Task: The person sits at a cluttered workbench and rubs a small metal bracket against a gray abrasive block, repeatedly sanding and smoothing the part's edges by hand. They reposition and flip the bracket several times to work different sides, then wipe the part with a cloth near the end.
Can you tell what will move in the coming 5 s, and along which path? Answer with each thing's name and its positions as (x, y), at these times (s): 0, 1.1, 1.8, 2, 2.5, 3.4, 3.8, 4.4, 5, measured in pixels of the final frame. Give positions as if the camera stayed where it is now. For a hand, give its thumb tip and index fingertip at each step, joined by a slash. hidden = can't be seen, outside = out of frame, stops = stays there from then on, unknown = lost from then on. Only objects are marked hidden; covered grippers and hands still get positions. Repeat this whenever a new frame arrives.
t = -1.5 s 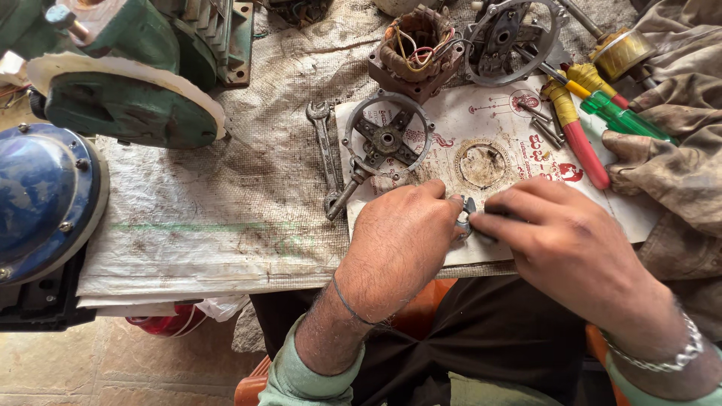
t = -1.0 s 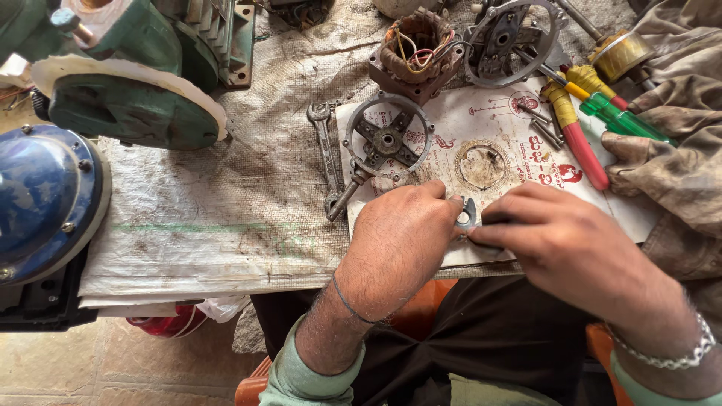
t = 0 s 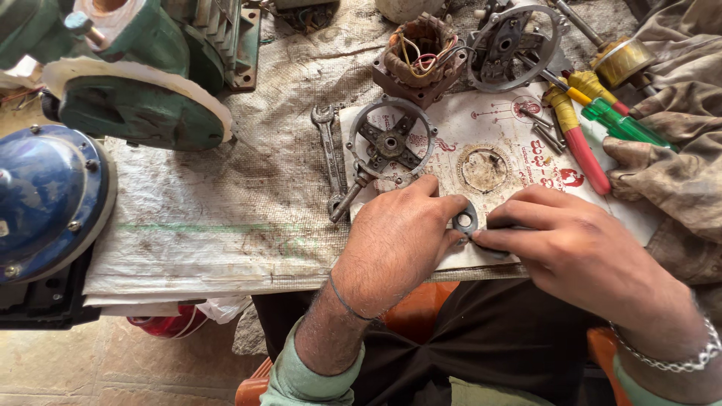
small metal bracket: (464, 220) (462, 220) (464, 222) (465, 218) (467, 219) (472, 215) (473, 216) (473, 212) (478, 218)
gray abrasive block: (494, 241) (492, 233) (492, 224) (492, 225) (495, 228) (525, 204) (503, 218) (499, 217) (510, 218)
left hand: (463, 247)/(459, 212) (462, 245)/(458, 210) (461, 239)/(470, 211) (461, 239)/(471, 206) (447, 219)/(456, 215) (447, 220)/(448, 219) (458, 224)/(458, 219) (450, 231)/(457, 220) (448, 232)/(455, 226)
right hand: (517, 261)/(469, 234) (514, 251)/(475, 232) (519, 241)/(482, 219) (520, 236)/(484, 215) (517, 244)/(478, 226) (546, 213)/(510, 191) (520, 236)/(492, 212) (515, 233)/(486, 208) (527, 225)/(493, 208)

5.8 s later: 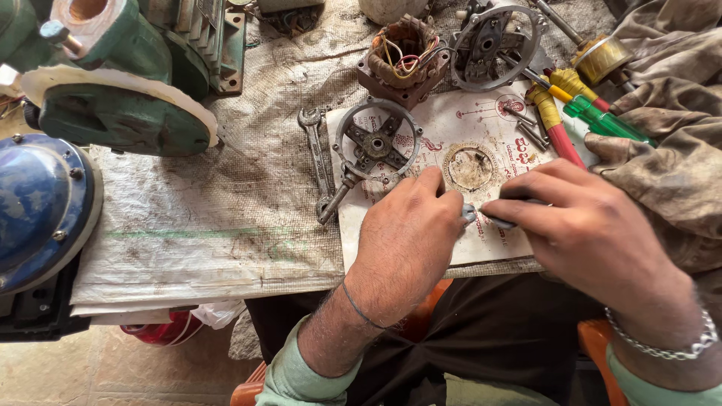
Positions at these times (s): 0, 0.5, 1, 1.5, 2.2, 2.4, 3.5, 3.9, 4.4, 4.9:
gray abrasive block: (504, 215) (487, 221) (491, 214) (489, 208) (483, 213) (483, 213) (480, 211) (481, 210) (478, 208) (490, 196)
left hand: (458, 227)/(444, 219) (442, 233)/(444, 227) (458, 229)/(451, 222) (459, 230)/(452, 218) (452, 222)/(454, 163) (453, 224)/(455, 163) (451, 224)/(453, 159) (454, 225)/(454, 157) (447, 217)/(453, 151) (456, 223)/(453, 154)
right hand: (522, 219)/(489, 203) (510, 231)/(474, 210) (501, 228)/(473, 208) (494, 213)/(476, 195) (494, 224)/(466, 205) (494, 221)/(468, 200) (494, 225)/(465, 199) (494, 229)/(462, 201) (489, 228)/(459, 201) (498, 210)/(472, 187)

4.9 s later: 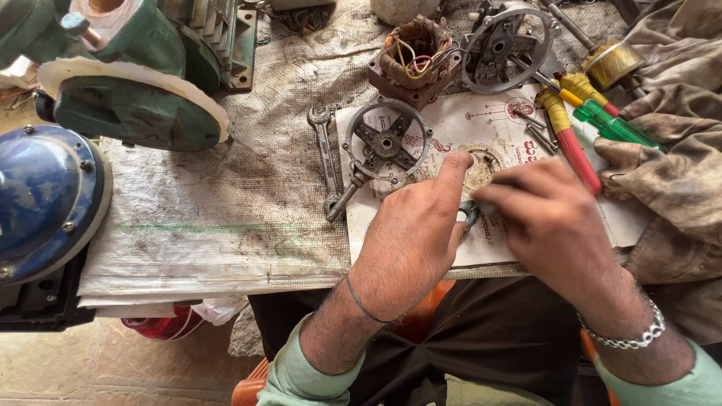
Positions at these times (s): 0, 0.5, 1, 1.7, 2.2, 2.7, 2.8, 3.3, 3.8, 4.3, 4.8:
gray abrasive block: (495, 198) (510, 197) (497, 215) (493, 223) (490, 210) (491, 209) (495, 220) (516, 200) (495, 208) stops
left hand: (461, 224)/(460, 155) (484, 246)/(460, 161) (459, 230)/(456, 155) (444, 226)/(459, 154) (448, 228)/(462, 152) (454, 229)/(460, 143) (450, 229)/(461, 145) (463, 231)/(466, 137) (446, 226)/(458, 141) (456, 230)/(466, 141) (455, 232)/(462, 142)
right hand: (503, 212)/(477, 189) (513, 200)/(498, 180) (505, 225)/(478, 215) (506, 234)/(470, 222) (508, 217)/(476, 201) (507, 216)/(479, 201) (504, 233)/(469, 221) (526, 204)/(497, 181) (503, 217)/(474, 198) stops

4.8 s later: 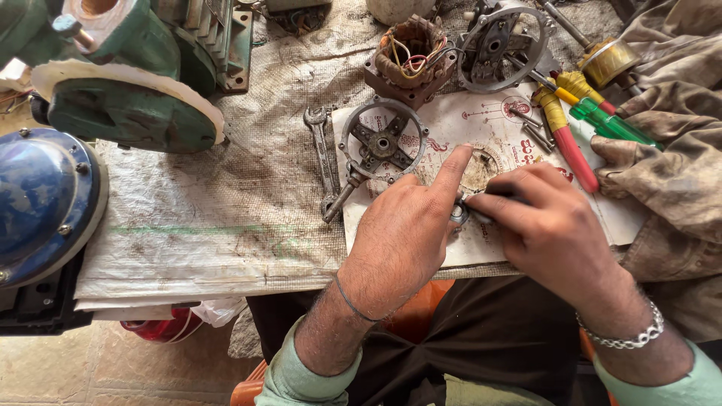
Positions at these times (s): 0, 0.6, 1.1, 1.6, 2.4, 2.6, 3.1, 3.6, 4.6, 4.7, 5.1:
gray abrasive block: (489, 208) (489, 203) (504, 196) (486, 211) (484, 212) (498, 194) (483, 210) stops
left hand: (453, 231)/(459, 141) (452, 230)/(458, 141) (458, 235)/(462, 140) (447, 225)/(461, 144) (444, 223)/(460, 147) (447, 221)/(460, 142) (443, 223)/(457, 146) (445, 225)/(458, 145) (444, 217)/(450, 145) stops
right hand: (498, 218)/(474, 199) (498, 213)/(473, 193) (512, 201)/(489, 179) (499, 218)/(472, 203) (494, 221)/(468, 205) (507, 204)/(485, 182) (494, 222)/(468, 202) (490, 228)/(464, 209) (492, 222)/(466, 200) (491, 227)/(462, 209) (494, 227)/(466, 206)

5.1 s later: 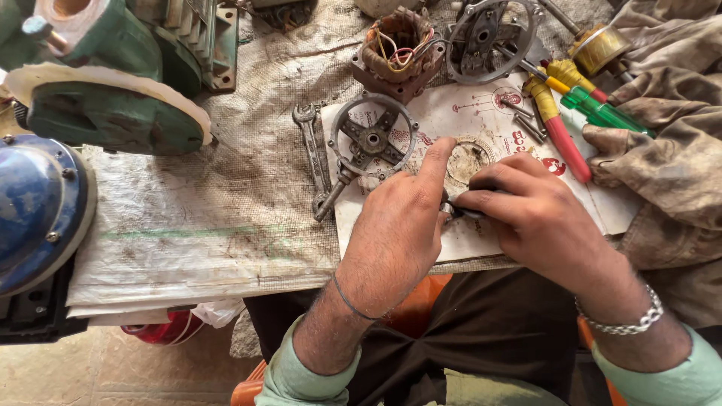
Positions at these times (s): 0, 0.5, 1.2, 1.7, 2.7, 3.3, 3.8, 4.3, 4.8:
gray abrasive block: (478, 203) (479, 203) (483, 205) (485, 209) (486, 211) (484, 209) (501, 192) (485, 206) (486, 208)
left hand: (437, 213)/(442, 138) (443, 218)/(444, 138) (438, 217)/(445, 137) (436, 217)/(443, 139) (431, 215)/(446, 139) (428, 217)/(445, 138) (424, 220)/(446, 141) (461, 236)/(449, 144) (438, 218)/(438, 140)
right hand: (489, 220)/(460, 199) (490, 209)/(464, 193) (491, 215)/(466, 197) (497, 222)/(467, 200) (501, 228)/(462, 213) (496, 224)/(458, 213) (511, 189)/(482, 180) (501, 215)/(469, 198) (501, 220)/(466, 202)

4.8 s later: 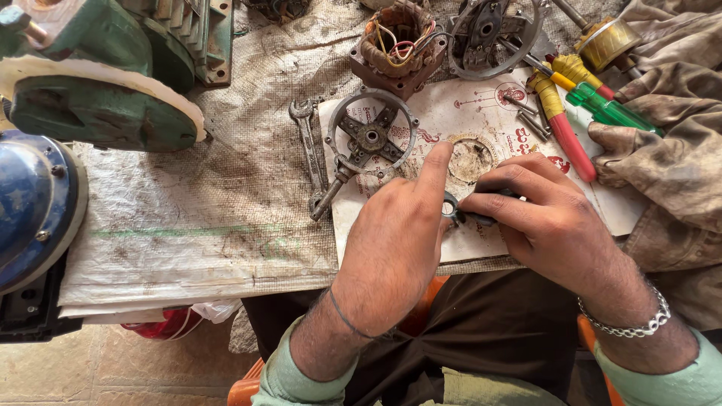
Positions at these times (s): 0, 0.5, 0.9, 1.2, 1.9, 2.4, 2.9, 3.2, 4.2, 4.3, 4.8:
small metal bracket: (449, 208) (449, 208) (450, 207) (451, 207) (456, 210) (448, 210) (448, 208) (448, 207) (420, 173) (417, 172) (410, 172)
gray abrasive block: (487, 206) (484, 210) (485, 209) (484, 212) (490, 198) (486, 207) (483, 202) (485, 209) (505, 187) stops
left hand: (438, 217)/(439, 137) (420, 211)/(440, 133) (420, 210)/(440, 133) (420, 210)/(439, 133) (467, 240)/(453, 142) (451, 230)/(444, 134) (446, 228)/(444, 133) (449, 228)/(443, 133) (416, 170)/(415, 110) (411, 167)/(409, 110) (398, 165)/(391, 111)
right hand: (502, 219)/(467, 201) (497, 217)/(465, 202) (498, 218)/(466, 204) (497, 224)/(465, 212) (501, 204)/(471, 190) (497, 222)/(465, 203) (492, 210)/(464, 193) (495, 217)/(464, 204) (516, 227)/(517, 178) (588, 214)/(613, 184) (598, 291)/(633, 290)

